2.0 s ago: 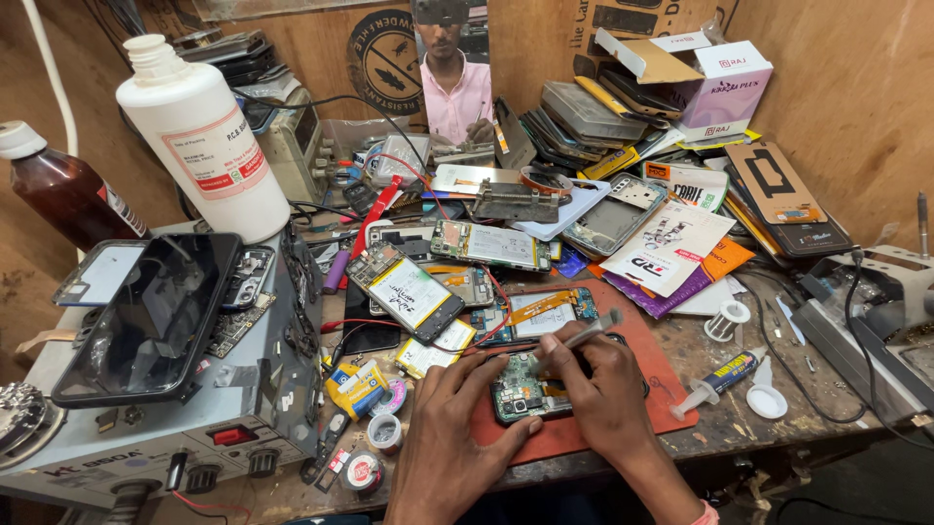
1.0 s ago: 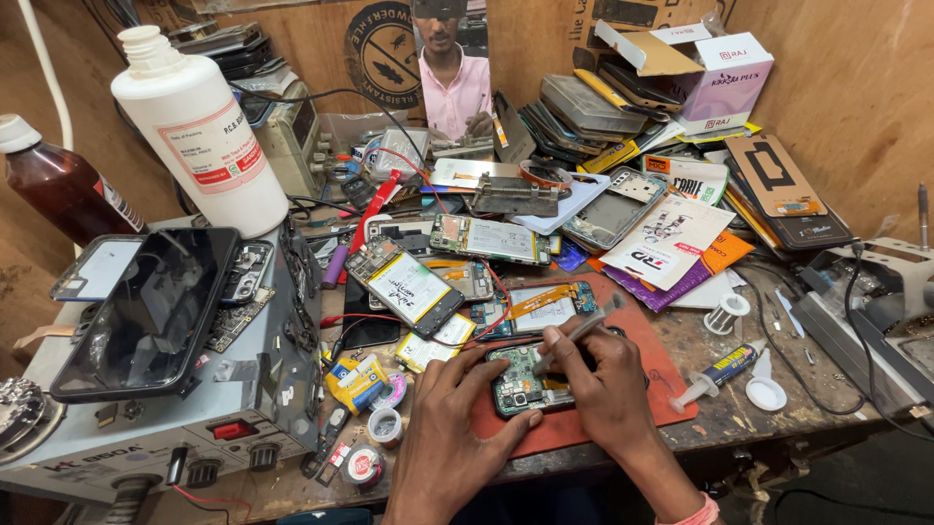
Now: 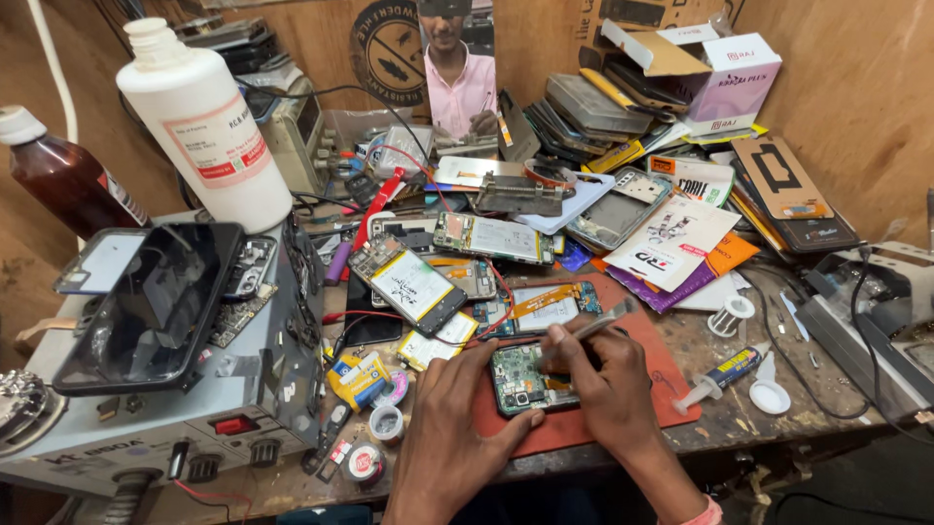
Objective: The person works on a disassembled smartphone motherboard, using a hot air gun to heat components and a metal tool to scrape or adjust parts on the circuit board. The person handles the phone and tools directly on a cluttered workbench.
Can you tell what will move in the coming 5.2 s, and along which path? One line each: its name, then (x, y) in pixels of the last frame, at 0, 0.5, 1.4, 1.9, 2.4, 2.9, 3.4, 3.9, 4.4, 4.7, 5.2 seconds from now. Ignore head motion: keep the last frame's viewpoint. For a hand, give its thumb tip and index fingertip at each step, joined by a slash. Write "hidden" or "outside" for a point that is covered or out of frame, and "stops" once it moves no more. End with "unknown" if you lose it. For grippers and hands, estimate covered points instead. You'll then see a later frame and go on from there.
metal tweezers: (587, 330) (574, 341) (577, 340) (581, 342) (581, 340) (582, 345) (581, 344) (589, 338) (630, 327) (653, 303) (649, 304)
left hand: (535, 420)/(490, 343) (536, 420)/(493, 345) (537, 422)/(500, 378) (537, 422)/(500, 376) (536, 420)/(500, 377) (536, 421)/(500, 378) (538, 421)/(500, 379) (529, 401)/(504, 371) (527, 401)/(512, 371) (546, 422)/(514, 370) (545, 421)/(514, 368)
right hand: (559, 333)/(552, 351) (552, 335)/(548, 352) (543, 339)/(539, 349) (551, 340)/(550, 363) (550, 338)/(545, 350) (551, 340)/(544, 349) (549, 342)/(546, 355) (561, 332)/(554, 348) (592, 313)/(583, 312) (630, 303)/(623, 281) (638, 297)/(636, 293)

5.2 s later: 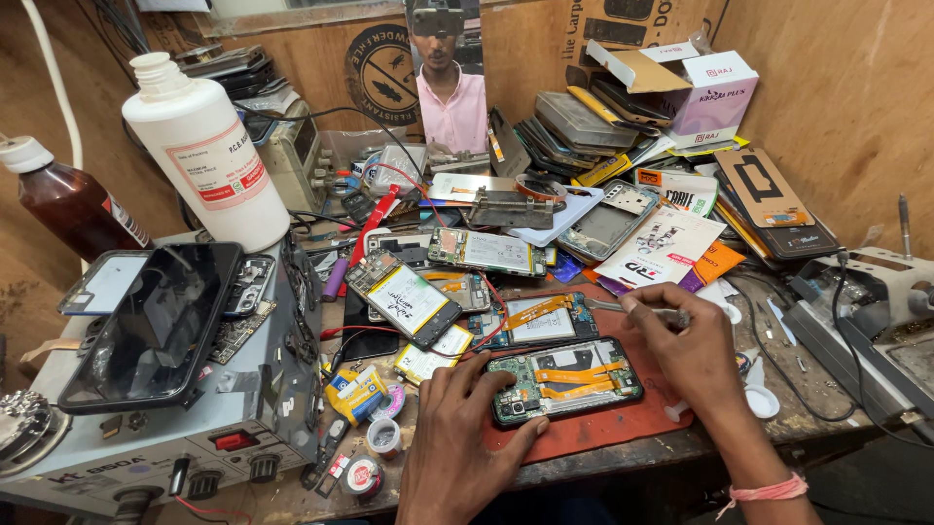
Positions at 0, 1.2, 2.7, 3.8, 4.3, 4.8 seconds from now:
metal tweezers: (639, 311) (612, 283) (568, 341) (633, 292) (600, 307) (609, 312)
left hand: (540, 427)/(509, 376) (538, 424)/(505, 378) (537, 422)/(508, 375) (523, 412)/(512, 384) (500, 398)/(507, 386) (501, 397)/(506, 390)
right hand: (628, 305)/(626, 301) (610, 305)/(615, 297) (534, 366)/(535, 357) (602, 315)/(602, 340) (602, 346)/(620, 325) (550, 397)/(551, 371)

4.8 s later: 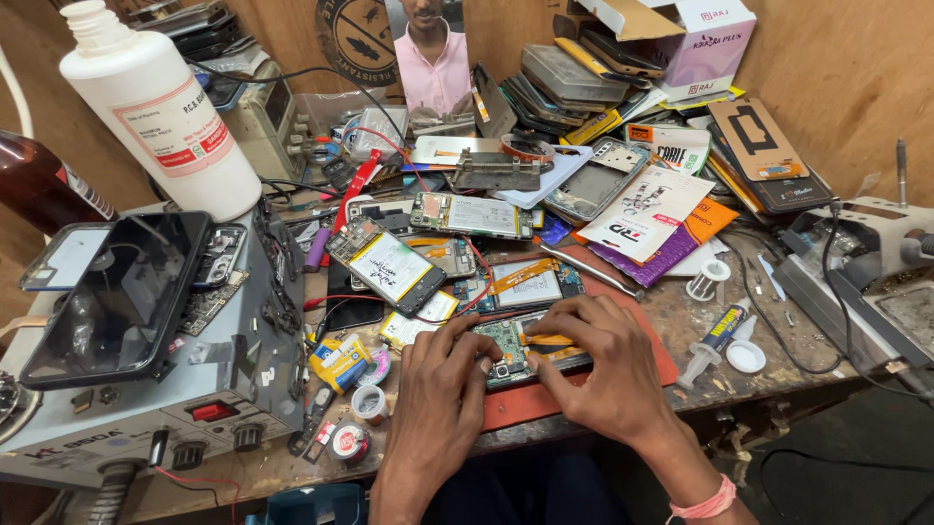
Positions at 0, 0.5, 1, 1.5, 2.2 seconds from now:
right hand: (533, 360)/(533, 334) (518, 377)/(524, 362) (517, 375)/(526, 359) stops

